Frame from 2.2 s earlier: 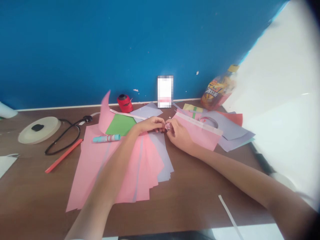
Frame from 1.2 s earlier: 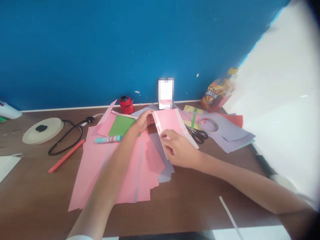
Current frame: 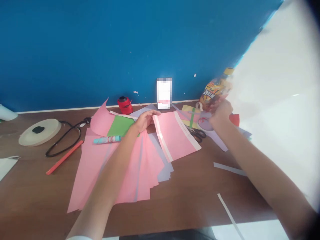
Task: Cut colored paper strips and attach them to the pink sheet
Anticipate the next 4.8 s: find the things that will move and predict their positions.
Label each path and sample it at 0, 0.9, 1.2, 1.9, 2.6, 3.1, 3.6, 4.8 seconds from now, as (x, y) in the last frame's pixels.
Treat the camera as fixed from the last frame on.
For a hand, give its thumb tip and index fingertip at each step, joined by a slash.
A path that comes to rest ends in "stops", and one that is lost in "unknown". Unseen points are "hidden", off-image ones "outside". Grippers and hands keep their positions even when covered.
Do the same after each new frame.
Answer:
pink sheet with taped edges: (175, 135) (176, 136) (154, 115) (168, 160) (174, 161) stops
lavender paper strip: hidden hidden hidden (176, 107) (176, 107) (180, 107) (189, 101) (164, 133)
left hand: (153, 114)/(159, 114) (162, 122)/(163, 109) (147, 101)/(150, 100) (173, 148)/(176, 143) (168, 119)/(171, 119) (162, 118)/(163, 118) (163, 118)/(164, 119) (151, 136)/(151, 136)
right hand: (217, 102)/(214, 98) (189, 114)/(187, 114) (198, 107)/(195, 106) (194, 113)/(190, 111) (188, 114)/(187, 114) (190, 111)/(190, 111) (192, 106)/(190, 106) (176, 134)/(178, 135)

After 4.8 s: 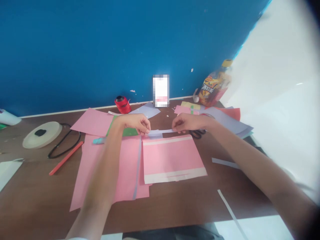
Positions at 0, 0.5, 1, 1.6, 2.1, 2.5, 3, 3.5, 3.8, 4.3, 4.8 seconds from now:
lavender paper strip: (162, 131) (160, 135) (160, 137) stops
left hand: (149, 134)/(149, 134) (146, 138)/(146, 137) (146, 139)/(145, 139) (146, 142)/(143, 142) (146, 142)/(143, 143) (146, 140)/(143, 141) (146, 141)/(143, 141) stops
right hand: (173, 132)/(176, 133) (172, 135)/(175, 135) (172, 138)/(175, 138) (173, 138)/(176, 138) (174, 139)/(176, 138) stops

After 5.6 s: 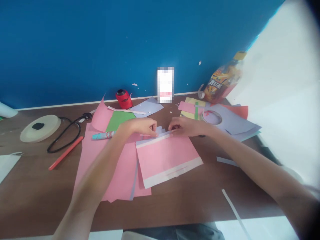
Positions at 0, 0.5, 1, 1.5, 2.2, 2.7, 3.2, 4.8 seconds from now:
pink sheet with taped edges: (167, 157) (169, 156) (179, 152) (179, 153) (172, 156) (166, 152) (166, 154) (167, 150)
lavender paper strip: (155, 137) (162, 135) (166, 132) (168, 134) (165, 135) (159, 132) (158, 134) (157, 133)
left hand: (156, 137)/(153, 133) (158, 137)/(150, 137) (162, 133)/(163, 134) (166, 136)/(163, 134) (162, 138)/(163, 135) (156, 134)/(165, 132) (162, 134)/(161, 135) (161, 133)/(162, 132)
right hand: (172, 135)/(171, 133) (181, 139)/(188, 138) (190, 109)/(185, 106) (192, 111)/(192, 106) (201, 108)/(198, 106) (203, 105)/(199, 104) (200, 107)/(200, 107) unknown

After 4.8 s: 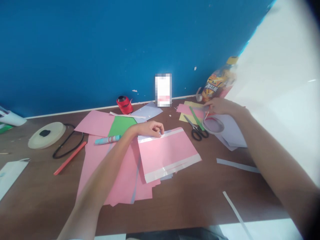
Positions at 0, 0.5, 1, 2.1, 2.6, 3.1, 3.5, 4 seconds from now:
pink sheet with taped edges: (167, 153) (168, 153) (165, 156) (166, 150) (166, 150) (166, 150) (166, 151) (162, 157)
lavender paper strip: (157, 137) (157, 136) (154, 138) (151, 136) (151, 136) (151, 136) (151, 137) (150, 141)
left hand: (161, 137)/(162, 136) (161, 137)/(162, 136) (157, 142)/(168, 133) (168, 130)/(160, 132) (168, 129)/(159, 131) (168, 130)/(160, 133) (167, 132)/(167, 134) (165, 140)/(158, 137)

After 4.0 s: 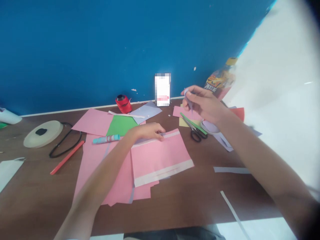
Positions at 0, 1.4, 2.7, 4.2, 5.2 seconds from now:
lavender paper strip: (189, 101) (170, 131) (170, 134) (179, 132) (179, 132)
left hand: (164, 139)/(157, 137) (165, 132)/(161, 134) (162, 139)/(161, 135) stops
right hand: (188, 93)/(186, 95) (172, 131)/(170, 128) (172, 133)/(173, 132) stops

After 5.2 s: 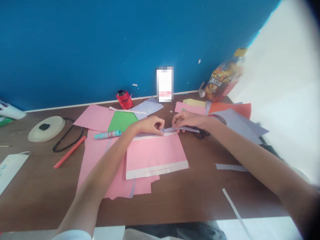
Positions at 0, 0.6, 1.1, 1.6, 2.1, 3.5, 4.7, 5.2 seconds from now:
pink sheet with taped edges: (155, 154) (156, 154) (156, 154) (156, 154) (156, 154) (156, 155) (158, 148) (163, 145)
lavender paper strip: (180, 129) (180, 129) (180, 129) (180, 129) (180, 129) (175, 131) (179, 119) (176, 113)
left hand: (163, 136)/(158, 130) (163, 136)/(158, 130) (163, 136)/(158, 130) (163, 136)/(158, 130) (164, 134)/(158, 130) (164, 133)/(157, 128) (172, 121)/(167, 126) (169, 119)/(169, 120)
right hand: (175, 128)/(174, 128) (174, 129)/(174, 128) (174, 129)/(174, 128) (174, 129)/(175, 129) (174, 130)/(175, 129) (177, 132)/(179, 130) (185, 109)/(185, 108) (200, 129)/(200, 128)

